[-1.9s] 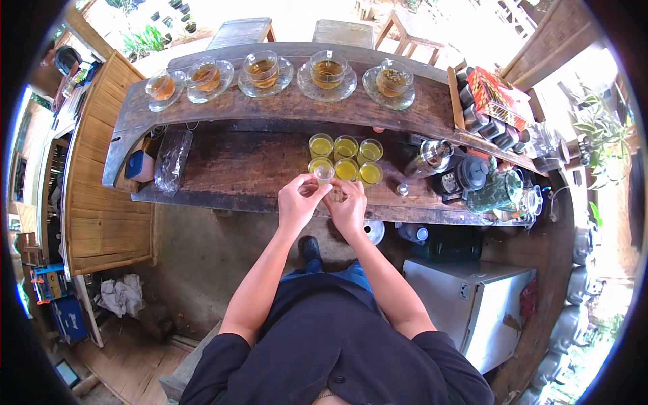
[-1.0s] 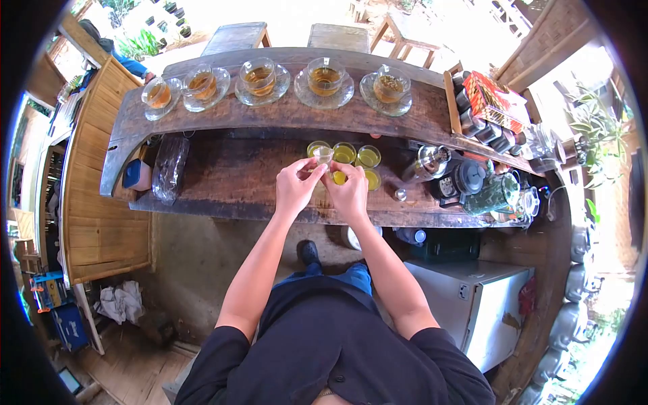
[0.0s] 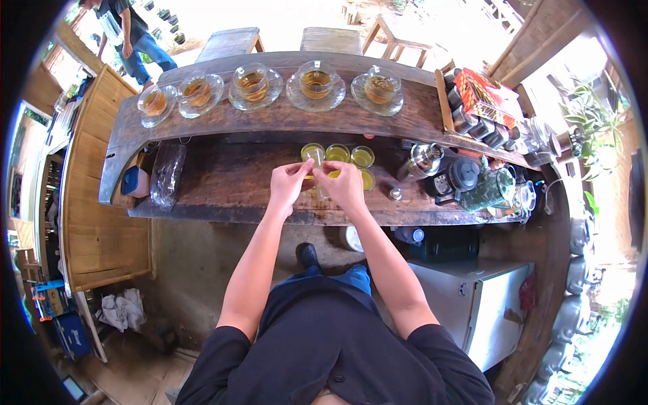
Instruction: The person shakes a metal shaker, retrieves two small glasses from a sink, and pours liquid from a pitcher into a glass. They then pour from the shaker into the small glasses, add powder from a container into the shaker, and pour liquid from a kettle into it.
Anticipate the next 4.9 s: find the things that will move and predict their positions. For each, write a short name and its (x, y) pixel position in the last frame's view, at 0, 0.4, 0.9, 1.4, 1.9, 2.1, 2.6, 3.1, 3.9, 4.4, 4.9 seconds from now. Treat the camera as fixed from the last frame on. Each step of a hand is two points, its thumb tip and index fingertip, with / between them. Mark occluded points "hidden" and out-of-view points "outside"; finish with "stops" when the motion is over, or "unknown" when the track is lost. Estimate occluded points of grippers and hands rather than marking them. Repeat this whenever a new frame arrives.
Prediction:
small clear measuring glass: (316, 158) (336, 164) (449, 219) (465, 210) (466, 207) (466, 207) (466, 207) hidden hidden hidden hidden
metal shaker cup: (415, 167) (415, 167) (415, 167) (415, 167) (415, 167) (415, 167) (418, 167) (431, 168) (322, 133) (235, 161) (162, 187)
metal shaker strainer top: (427, 156) (427, 156) (427, 156) (427, 156) (427, 156) (427, 156) (427, 156) (437, 159) (333, 113) (230, 145) (162, 169)
left hand: (311, 161)/(314, 166) (337, 177)/(332, 166) (446, 242)/(441, 216) (472, 234)/(461, 208) (472, 231)/(460, 208) (457, 229)/(450, 217) (420, 171)/(414, 156) (409, 163)/(411, 144) (351, 149)/(307, 106) (263, 181)/(228, 148) (174, 201)/(158, 166)
right hand: (315, 172)/(323, 169) (336, 183)/(345, 169) (441, 225)/(449, 218) (463, 216)/(468, 210) (465, 217)/(471, 208) (472, 224)/(480, 216) (422, 178)/(459, 155) (416, 161)/(450, 151) (304, 140)/(330, 87) (217, 179)/(210, 133) (144, 179)/(145, 159)

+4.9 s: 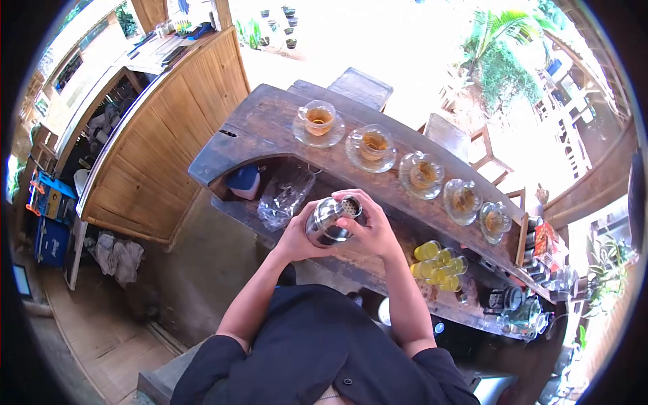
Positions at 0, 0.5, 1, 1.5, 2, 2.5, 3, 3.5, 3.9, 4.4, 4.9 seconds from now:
metal shaker cup: (322, 227) (307, 223) (317, 217) stops
metal shaker strainer top: (339, 214) (350, 221) (360, 228) stops
blue square lid: (243, 178) (243, 178) (243, 178) (243, 178) (243, 178) (246, 180) (235, 185) (229, 154) stops
plastic container of orange powder: (247, 188) (247, 188) (247, 188) (247, 188) (247, 188) (248, 192) (249, 204) (252, 191) (250, 190) (255, 192) (268, 200)
left hand: (338, 250)/(328, 203) (314, 249)/(302, 203) (327, 241)/(311, 199) (321, 242)/(301, 196) (250, 191)/(229, 178) (252, 188)/(230, 174) (243, 200)/(226, 177) (234, 169)/(219, 150) (250, 212)/(224, 195) (261, 202)/(233, 187) (269, 214)/(242, 187)
right hand: (336, 222)/(339, 199) (348, 217)/(355, 207) (355, 228)/(368, 217) (350, 219)/(371, 207) (254, 184)/(267, 162) (258, 175)/(261, 172) (262, 184)/(266, 178) (260, 183)/(266, 178) (260, 184)/(264, 182) (253, 188)/(253, 183) (276, 194)/(276, 188)

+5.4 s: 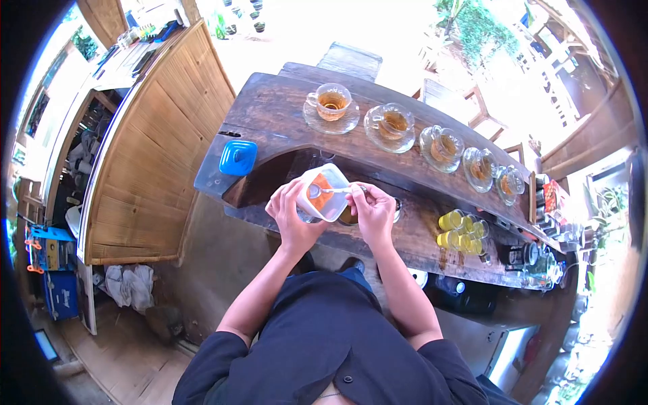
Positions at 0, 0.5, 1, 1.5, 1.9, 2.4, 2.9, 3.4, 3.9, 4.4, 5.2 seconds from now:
blue square lid: (238, 158) (238, 158) (238, 158) (238, 158) (238, 158) (238, 158) (236, 158) (269, 181) (259, 184) (265, 179) (265, 179)
plastic container of orange powder: (324, 192) (329, 190) (317, 188) (290, 193) (268, 193) (264, 183) (258, 187) (259, 185) (259, 193) (268, 187) (268, 187)
small metal spoon: (330, 190) (362, 192) (373, 206) (302, 197) (279, 199) (272, 187) hidden hidden hidden hidden hidden
left hand: (328, 212)/(302, 182) (335, 213)/(309, 180) (326, 209)/(296, 180) (306, 211)/(265, 190) (287, 205)/(248, 194) (280, 193)/(244, 187) (264, 196)/(240, 191) (260, 196)/(245, 188) (253, 196)/(246, 191) (259, 202)/(245, 195) (375, 218)/(348, 197)
right hand: (355, 187)/(349, 185) (392, 190)/(386, 189) (390, 219)/(389, 214) (319, 204)/(320, 194) (299, 210)/(299, 194) (323, 189)/(323, 178) (241, 176)/(236, 141) (272, 198)/(270, 168) (267, 197)/(265, 170) (290, 198)/(296, 169) (403, 220)/(412, 205)

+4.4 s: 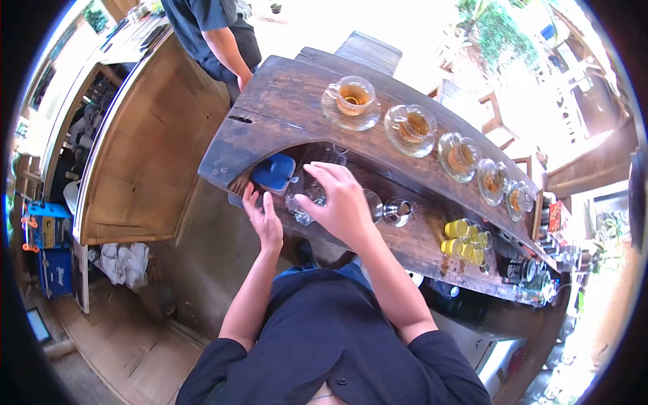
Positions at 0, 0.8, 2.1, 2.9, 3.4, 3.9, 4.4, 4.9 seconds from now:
metal shaker cup: (372, 207) (370, 210) (488, 328) (533, 304) (535, 301) (538, 299) (539, 294) (543, 300)
metal shaker strainer top: (398, 212) (408, 221) stops
green and white enamel kettle: (534, 289) (534, 289) (534, 289) (534, 289) (535, 285) (535, 287) (537, 294) (547, 310)
left hand: (267, 195)/(253, 185) (386, 222)/(361, 198) (486, 337)/(492, 317) (529, 313)/(536, 296) (531, 311)/(538, 292) (534, 309)/(541, 289) (534, 305)/(543, 284) (538, 311)/(547, 289)
right hand: (304, 198)/(313, 167) (413, 226)/(423, 211) (520, 324)/(524, 322) (539, 294)/(545, 292) (538, 294)/(537, 297) (542, 292)/(538, 300) (544, 303)/(541, 303) (553, 316)/(549, 326)

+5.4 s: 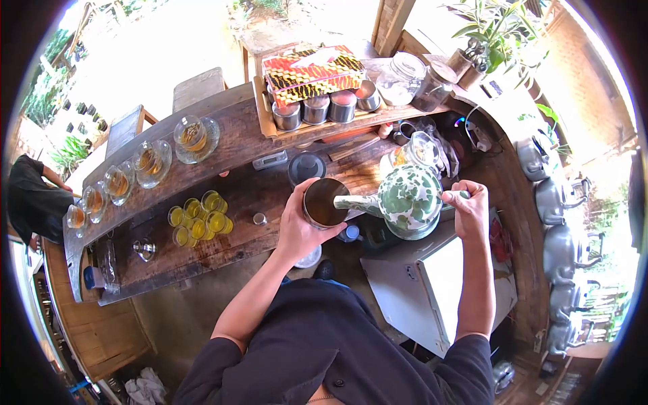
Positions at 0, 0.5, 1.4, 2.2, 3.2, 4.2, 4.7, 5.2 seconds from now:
metal shaker cup: (326, 202) (318, 207) (317, 211) hidden (311, 212) (314, 212) (319, 211) (321, 207)
green and white enamel kettle: (410, 200) (403, 190) (401, 187) (405, 186) (405, 186) (404, 193) (407, 193) (405, 198)
left hand: (344, 225)/(319, 182) (336, 228)/(310, 185) (333, 233)/(309, 192) unknown
right hand: (439, 195)/(461, 202) (428, 181)/(461, 187) (423, 176)/(465, 177) (430, 174)/(469, 177) (431, 172)/(468, 177) (429, 178)/(463, 182) (428, 179)/(466, 183) (439, 180)/(453, 200)

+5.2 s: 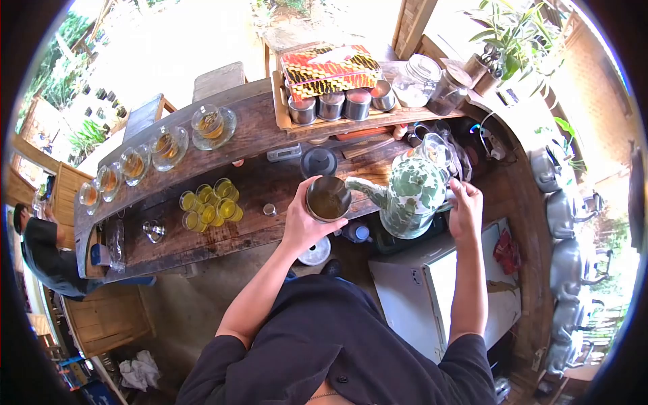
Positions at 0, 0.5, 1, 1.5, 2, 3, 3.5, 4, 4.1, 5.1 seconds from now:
metal shaker cup: (328, 198) (313, 202) (288, 214) (261, 223) (243, 229) (258, 220) (263, 211) stops
metal shaker strainer top: (154, 231) (154, 231) (154, 231) (154, 231) (154, 231) (154, 231) (154, 231) (154, 231) (154, 231) (175, 213)
small metal shaker cap: (269, 210) (269, 210) (269, 210) (269, 210) (269, 210) (299, 214) (298, 214) hidden hidden hidden
green and white enamel kettle: (412, 194) (400, 187) (383, 170) (378, 165) stops
left hand: (346, 223)/(322, 179) (335, 222)/(306, 184) (314, 226)/(279, 199) (286, 232)/(252, 212) (265, 241)/(233, 216) (274, 234)/(250, 206) (281, 228)/(246, 195) (189, 255)/(178, 249) (170, 257)/(161, 253) (158, 243)/(152, 232)
right hand: (447, 180)/(461, 201) (435, 189)/(431, 203) (414, 173)/(406, 177) (406, 174)/(404, 175) (305, 218)/(307, 209) (296, 221)/(296, 207) (297, 224)/(299, 208) (203, 253)/(199, 247) (183, 256)/(177, 246) (170, 224)/(171, 201)

